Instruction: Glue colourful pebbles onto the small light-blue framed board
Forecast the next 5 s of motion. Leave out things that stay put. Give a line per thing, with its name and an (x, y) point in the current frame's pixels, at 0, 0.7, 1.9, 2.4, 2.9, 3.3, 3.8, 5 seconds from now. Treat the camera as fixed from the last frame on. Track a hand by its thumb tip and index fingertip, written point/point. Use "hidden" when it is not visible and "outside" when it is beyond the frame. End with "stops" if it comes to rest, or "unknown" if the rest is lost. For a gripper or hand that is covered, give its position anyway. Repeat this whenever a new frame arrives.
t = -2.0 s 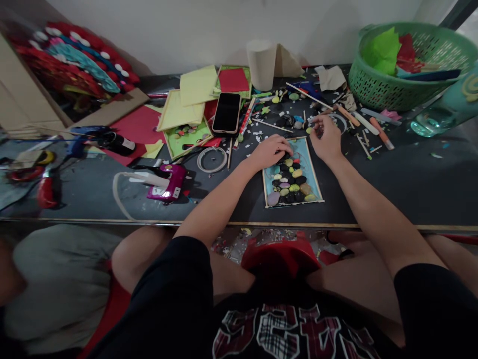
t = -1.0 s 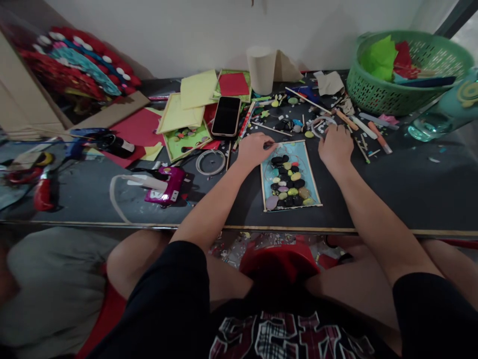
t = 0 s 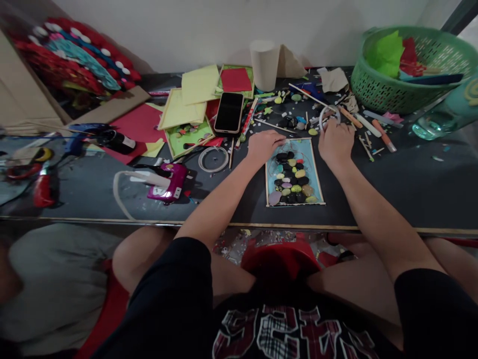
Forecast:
white tape roll: (329, 120) (313, 121) (300, 131) (298, 133) (302, 133) (305, 120) (297, 127) (300, 131)
left hand: (283, 141)/(285, 140) (285, 136)/(288, 129) (290, 139)/(294, 134) (292, 141)/(289, 142) (294, 142)/(293, 142) (294, 143)/(292, 127) (292, 146)/(291, 144) (297, 141)/(290, 142)
right hand: (326, 133)/(324, 128) (305, 135)/(299, 122) (295, 141)/(289, 137) (295, 144)/(289, 143) (299, 142)/(295, 145) (300, 136)/(293, 135) (298, 143)/(292, 146) (301, 141)/(295, 146)

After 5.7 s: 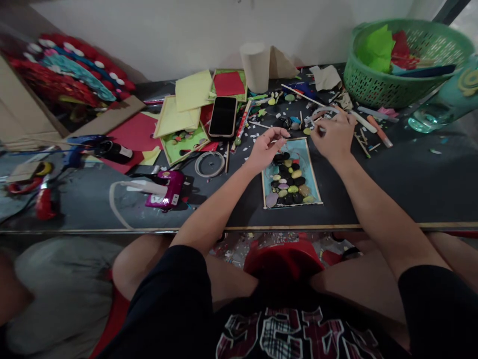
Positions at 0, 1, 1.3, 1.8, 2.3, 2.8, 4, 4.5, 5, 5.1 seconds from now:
white tape roll: (325, 120) hidden hidden (332, 128) stops
yellow-green pebble: (307, 131) (307, 131) (307, 131) (307, 131) (307, 131) hidden (310, 128) (293, 152) stops
left hand: (287, 139)/(284, 140) (282, 138)/(287, 127) (268, 126)/(264, 119) (276, 132)/(274, 130) (273, 136)/(275, 133) (272, 138)/(276, 136) (272, 140)/(278, 139) stops
right hand: (310, 129)/(309, 130) (295, 136)/(294, 138) (299, 136)/(296, 129) (310, 135)/(310, 114) (310, 138)/(308, 107) (298, 139)/(297, 117) (314, 129)/(314, 110) (294, 151)/(284, 133) (296, 154)/(289, 138) (296, 155)/(288, 138)

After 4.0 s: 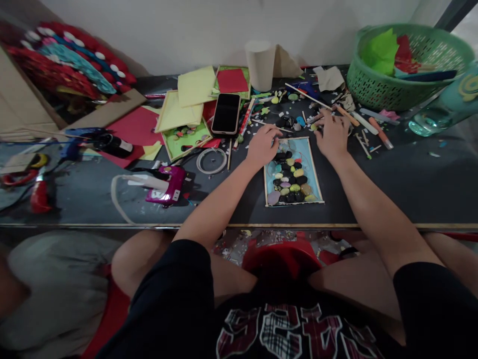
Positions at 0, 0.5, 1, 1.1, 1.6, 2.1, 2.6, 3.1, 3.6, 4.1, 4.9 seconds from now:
yellow-green pebble: (314, 128) (296, 151) (296, 154) (296, 155) (296, 154) (296, 155) (296, 155) (295, 155) hidden hidden hidden
right hand: (316, 129)/(317, 111) (296, 150)/(287, 132) (298, 154)/(291, 137) (298, 154)/(291, 138) (295, 157)/(290, 138) (297, 152)/(293, 137) (297, 154)/(292, 138) (296, 155)/(290, 142) (301, 148)/(295, 128) (300, 148)/(296, 145) (299, 149)/(292, 139)

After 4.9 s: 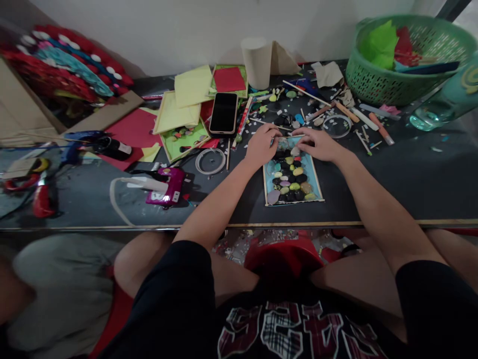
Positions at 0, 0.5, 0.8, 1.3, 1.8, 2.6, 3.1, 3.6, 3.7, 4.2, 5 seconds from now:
left hand: (275, 137)/(280, 138) (274, 138)/(280, 138) (274, 139)/(280, 139) (275, 138)/(280, 139) (275, 138)/(280, 139) (274, 138)/(281, 139) (274, 139)/(280, 138) (291, 143)/(289, 132) (295, 150)/(293, 132) (292, 150)/(291, 135) (289, 146)/(292, 136)
right hand: (298, 146)/(290, 136) (299, 149)/(290, 134) (298, 157)/(290, 137) (296, 154)/(293, 133) (299, 150)/(294, 136) (295, 153)/(292, 137) (292, 154)/(289, 137) (293, 144)/(296, 126) (291, 142)/(297, 122) (288, 143)/(295, 126) (291, 135)/(294, 129)

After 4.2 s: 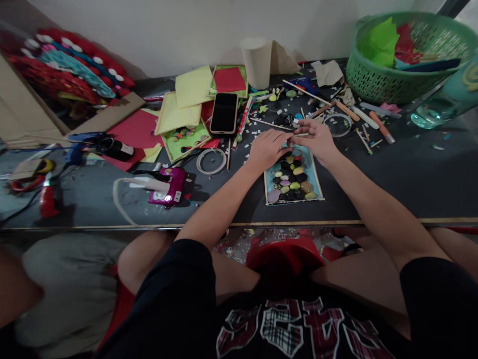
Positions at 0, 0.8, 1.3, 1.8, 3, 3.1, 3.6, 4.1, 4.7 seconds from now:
yellow-green pebble: hidden hidden hidden (283, 129) (287, 134) stops
left hand: (292, 149)/(291, 134) (289, 145)/(292, 135) (290, 143)/(291, 134) (286, 133)/(287, 127) (293, 141)/(293, 138) (292, 141)/(293, 137) (293, 140)/(294, 139) (294, 144)/(296, 141) (292, 137)/(292, 146)
right hand: (288, 142)/(296, 125) (291, 135)/(294, 129) (291, 135)/(295, 129) (293, 130)/(293, 134) (289, 135)/(289, 138) (289, 136)/(290, 137) (290, 135)/(292, 136) (291, 136)/(295, 137) (295, 140)/(286, 122)

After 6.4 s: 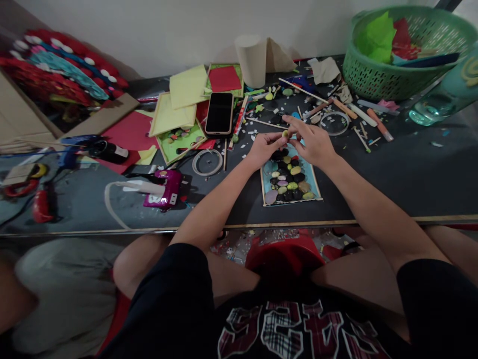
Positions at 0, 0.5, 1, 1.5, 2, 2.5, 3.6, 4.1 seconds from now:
left hand: (289, 138)/(291, 141) (289, 139)/(292, 139) (289, 139)/(291, 141) (289, 139)/(292, 142) (290, 141)/(291, 139) (288, 137)/(290, 140) (293, 148)/(292, 138) (288, 137)/(287, 132)
right hand: (292, 140)/(280, 119) (292, 140)/(279, 120) (291, 141)/(279, 123) (292, 142)/(279, 124) (293, 142)/(280, 122) (294, 142)/(280, 122) (289, 131)/(294, 141) (288, 136)/(293, 142)

